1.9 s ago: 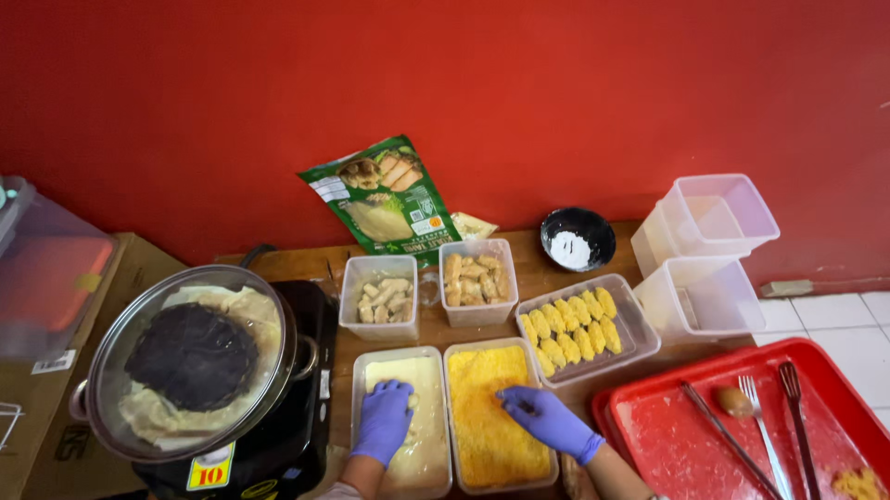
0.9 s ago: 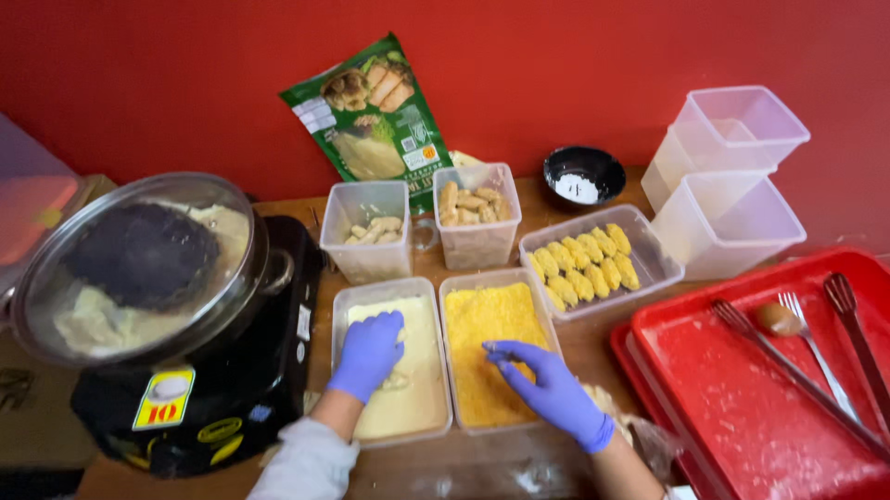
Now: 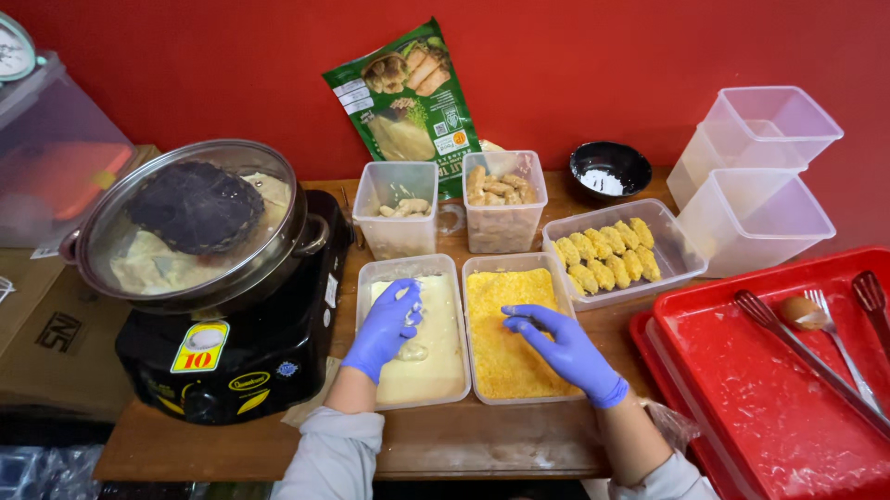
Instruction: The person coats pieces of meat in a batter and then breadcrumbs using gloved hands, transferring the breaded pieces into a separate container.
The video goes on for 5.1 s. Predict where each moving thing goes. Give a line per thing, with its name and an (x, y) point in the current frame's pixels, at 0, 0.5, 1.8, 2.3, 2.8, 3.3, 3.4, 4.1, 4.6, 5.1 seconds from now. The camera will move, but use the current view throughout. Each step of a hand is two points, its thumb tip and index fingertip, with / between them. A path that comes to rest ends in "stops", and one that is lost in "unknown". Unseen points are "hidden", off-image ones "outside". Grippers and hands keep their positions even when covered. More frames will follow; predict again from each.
oblong meat piece for breading: (410, 308) (414, 318) (537, 305) (529, 296) hidden hidden hidden (523, 302) (511, 317) (521, 317)
left hand: (420, 286)/(420, 283) (425, 315)/(422, 290) (456, 310)/(455, 299) (432, 318)/(431, 308) (436, 321)/(435, 311) (436, 324)/(436, 312) stops
right hand: (517, 325)/(503, 315) (532, 333)/(521, 319) (500, 375)/(488, 340) (520, 303)/(513, 295) (489, 347)/(514, 303) (501, 337)/(508, 301) (495, 346)/(509, 309) (495, 307)/(510, 314) (499, 332)/(502, 322) (499, 294)/(507, 313)

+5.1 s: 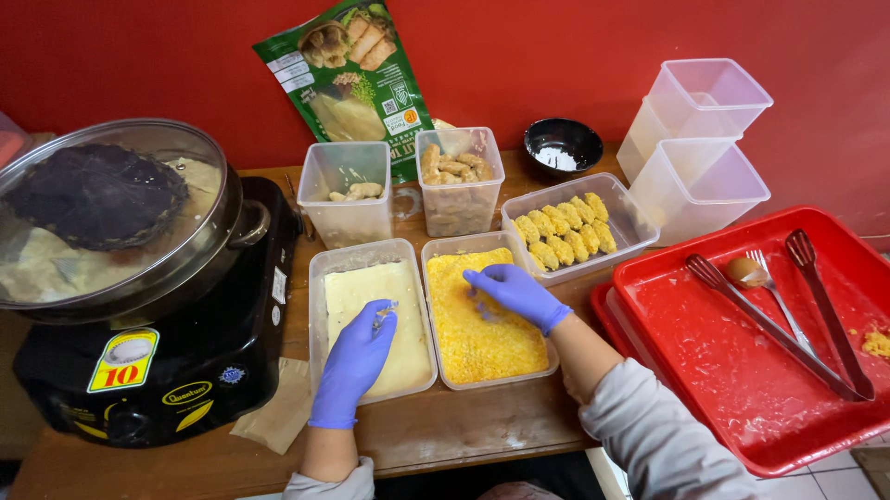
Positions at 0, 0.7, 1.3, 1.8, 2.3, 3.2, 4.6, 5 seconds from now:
oblong meat piece for breading: (483, 299) (481, 289) hidden hidden (475, 288) (602, 238) (617, 225) (617, 225)
oblong meat piece for breading: hidden (379, 341) (372, 324) (372, 322) (374, 328) (377, 332) (477, 311) (483, 300)
left hand: (394, 318)/(395, 306) (379, 357)/(380, 334) (375, 289)/(389, 286) (375, 282)/(391, 290) (385, 287)/(396, 301) (388, 311)/(397, 298) (468, 295)/(462, 290) (402, 295)/(387, 297)
right hand: (459, 277)/(468, 296) (467, 300)/(464, 292) (469, 260)/(484, 286) (466, 265)/(475, 276) (447, 307)/(464, 304) (597, 229)/(606, 214) (515, 268)/(511, 257) (480, 368)/(470, 329)

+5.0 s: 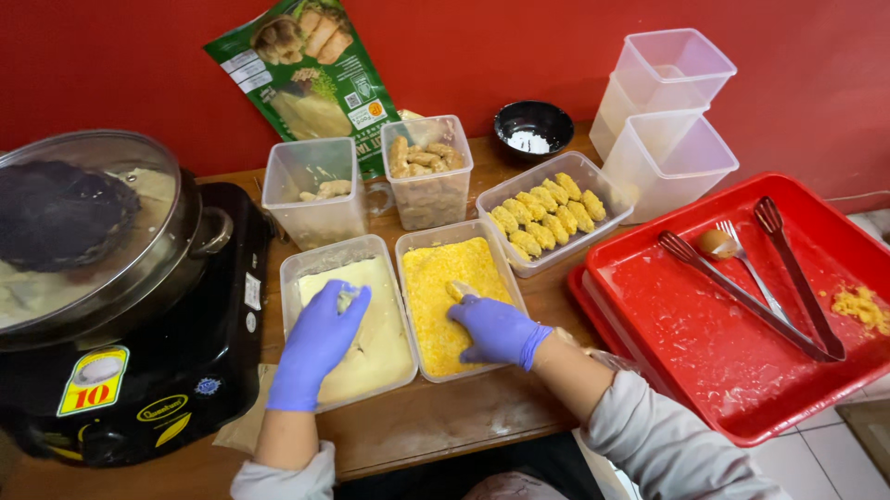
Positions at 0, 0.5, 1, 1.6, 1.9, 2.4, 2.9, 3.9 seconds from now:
oblong meat piece for breading: (460, 292) (458, 273) (456, 296) (448, 295) (450, 297) (454, 299) stops
left hand: (374, 293)/(360, 296) (357, 313)/(357, 305) (365, 317)/(366, 310) (361, 317)/(365, 311) (366, 319)/(367, 311) stops
right hand: (462, 359)/(450, 321) (445, 284)/(450, 262) (435, 297)/(434, 287) (431, 331)/(437, 283) (435, 310)/(440, 295) (435, 278)/(442, 279) (435, 289)/(433, 282) (435, 293)/(433, 284)

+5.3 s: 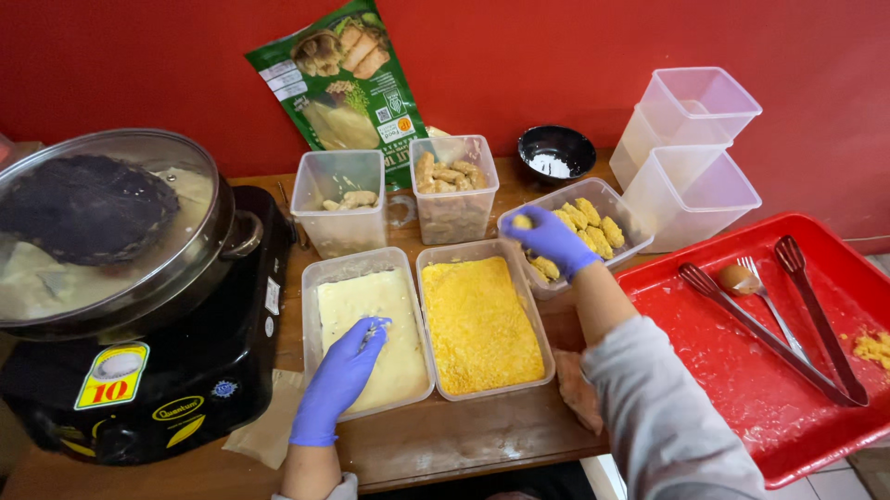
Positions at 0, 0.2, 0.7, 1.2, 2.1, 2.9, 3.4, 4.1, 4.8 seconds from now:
left hand: (382, 332)/(391, 326) (378, 332)/(388, 323) (376, 328)/(387, 321) (385, 189)/(387, 185) (471, 184)/(455, 173) (472, 191)/(468, 173) (475, 197)/(465, 173) (469, 171)/(471, 151) (416, 204)/(413, 187)
right hand: (500, 226)/(506, 226) (508, 210)/(515, 216) (495, 229)/(502, 217) (465, 294)/(459, 268) (468, 317)/(454, 303) (465, 322)/(451, 313) (473, 304)/(457, 293) (479, 157)/(474, 145) (465, 181)/(455, 178)

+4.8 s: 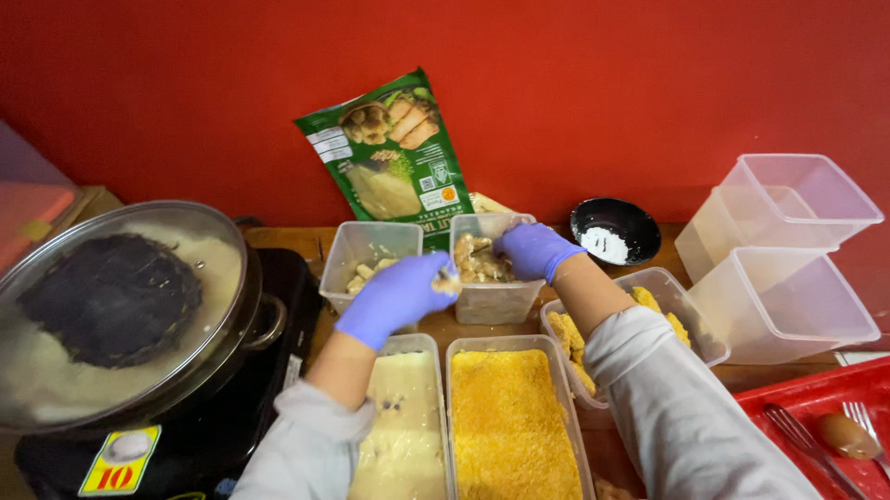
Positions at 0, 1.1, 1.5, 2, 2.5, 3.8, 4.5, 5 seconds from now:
clear plastic tub of brown meat pieces: (495, 268) (495, 270) (495, 270) (495, 270) (492, 266) (450, 308) (432, 325) (436, 319)
left hand: (453, 298)/(452, 274) (378, 448)/(388, 424) (444, 309)/(453, 286) (503, 285)/(498, 265) (500, 287)/(505, 262) (385, 387)/(396, 341) (440, 351)/(440, 324) (438, 368)/(435, 357)
right hand: (509, 262)/(499, 255) (424, 432)/(394, 396) (521, 252)/(514, 236) (536, 247)/(544, 243) (526, 252)/(541, 266) (491, 283)/(511, 291) (473, 296)/(490, 302) (473, 293)/(490, 293)

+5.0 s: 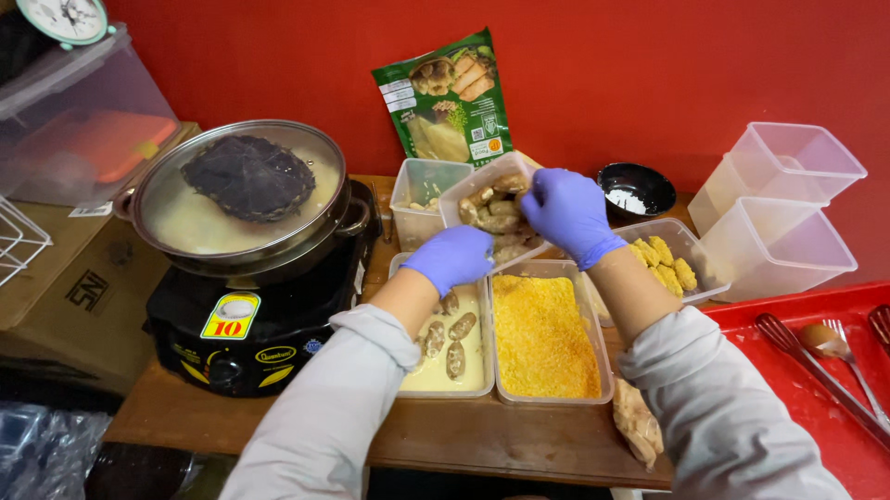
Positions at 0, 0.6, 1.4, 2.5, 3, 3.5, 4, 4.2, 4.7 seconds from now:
clear plastic tub of brown meat pieces: (498, 212) (501, 213) (502, 221) (501, 225) (499, 218) (532, 186) (539, 196) (529, 206) (531, 198)
brown meat piece: hidden hidden (482, 269) (472, 358) (472, 358) (472, 358) (472, 358) (472, 358) hidden
brown meat piece: hidden hidden hidden (503, 255) (474, 267) (436, 308) (440, 306) (444, 298) hidden
left hand: (491, 261)/(486, 259) (483, 244)/(487, 234) (487, 281)/(483, 265) (519, 269)/(508, 257) (481, 284)/(480, 262) (445, 320)/(447, 299) (452, 314)/(451, 294) (457, 307)/(454, 284) (477, 303)/(472, 291)
right hand: (527, 196)/(539, 200) (533, 191)/(547, 196) (529, 201)/(544, 204) (523, 200)/(538, 204) (523, 198)/(539, 201) (577, 165)/(587, 175) (581, 184)/(583, 192) (556, 193)/(560, 202) (486, 346)/(478, 339)

